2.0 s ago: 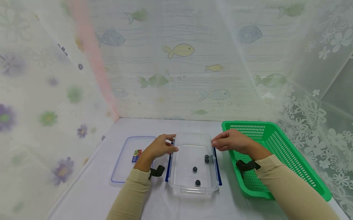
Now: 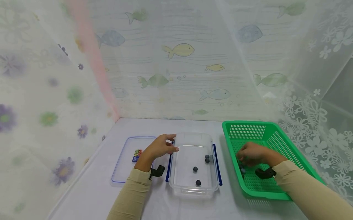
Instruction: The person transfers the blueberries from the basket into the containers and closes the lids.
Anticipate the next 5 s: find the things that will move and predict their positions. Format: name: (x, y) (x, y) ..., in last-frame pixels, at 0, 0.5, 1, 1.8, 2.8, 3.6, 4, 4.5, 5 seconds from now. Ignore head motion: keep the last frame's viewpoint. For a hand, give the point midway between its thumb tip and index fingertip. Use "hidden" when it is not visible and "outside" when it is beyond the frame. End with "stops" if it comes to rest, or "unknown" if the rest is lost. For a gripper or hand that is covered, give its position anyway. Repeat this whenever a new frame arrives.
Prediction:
dark blueberry: hidden hidden hidden hidden (239, 149) (230, 144) (222, 145) (213, 146) (209, 147)
right hand: (235, 158) (236, 160) (237, 164) (238, 162) (237, 149) (230, 145) (219, 143) (211, 145) (209, 146)

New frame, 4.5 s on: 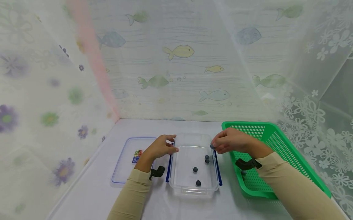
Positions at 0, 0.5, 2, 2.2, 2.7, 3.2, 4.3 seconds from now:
dark blueberry: (212, 146) (209, 148) (209, 179) stops
right hand: (211, 145) (208, 146) (223, 147) (228, 149) (236, 153) (235, 155) (234, 163)

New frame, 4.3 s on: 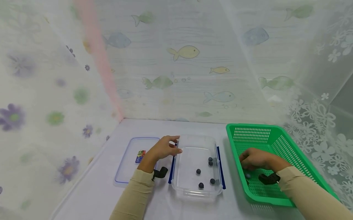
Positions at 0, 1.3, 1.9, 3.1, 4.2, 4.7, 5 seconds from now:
dark blueberry: hidden (241, 158) (242, 149) (220, 149) (205, 170) stops
right hand: (237, 166) (239, 158) (237, 149) (217, 147) (209, 149) (211, 149) (215, 150)

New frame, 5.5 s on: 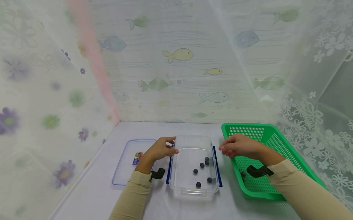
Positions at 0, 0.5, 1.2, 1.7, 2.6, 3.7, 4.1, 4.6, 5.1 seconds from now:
pale blueberry: (243, 174) (243, 174) (243, 174) (243, 174) (241, 169) (238, 151) (233, 147) (222, 146) (214, 146)
right hand: (218, 149) (231, 152) (241, 163) (243, 169) (238, 168) (236, 153) (231, 149) (221, 148) (213, 148)

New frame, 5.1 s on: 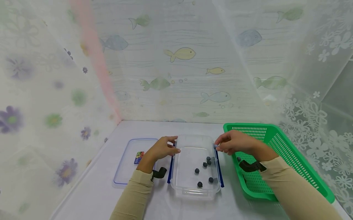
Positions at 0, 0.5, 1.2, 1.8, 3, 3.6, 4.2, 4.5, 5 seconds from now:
pale blueberry: (216, 146) (214, 148) (213, 149) (199, 165) stops
right hand: (215, 148) (213, 150) (212, 150) (212, 150) (225, 142) (233, 145) (237, 152) (235, 154) (237, 156)

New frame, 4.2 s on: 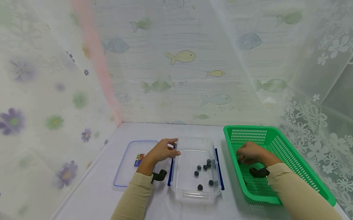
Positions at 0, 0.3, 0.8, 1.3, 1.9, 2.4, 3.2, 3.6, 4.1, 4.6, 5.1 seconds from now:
dark blueberry: (239, 162) (240, 162) (240, 162) (239, 160) (238, 154) (239, 148) (235, 144) (230, 144) (223, 144) (216, 146) (214, 148)
right hand: (238, 155) (236, 156) (237, 158) (238, 158) (236, 153) (236, 147) (232, 142) (227, 142) (220, 143) (214, 144) (211, 146)

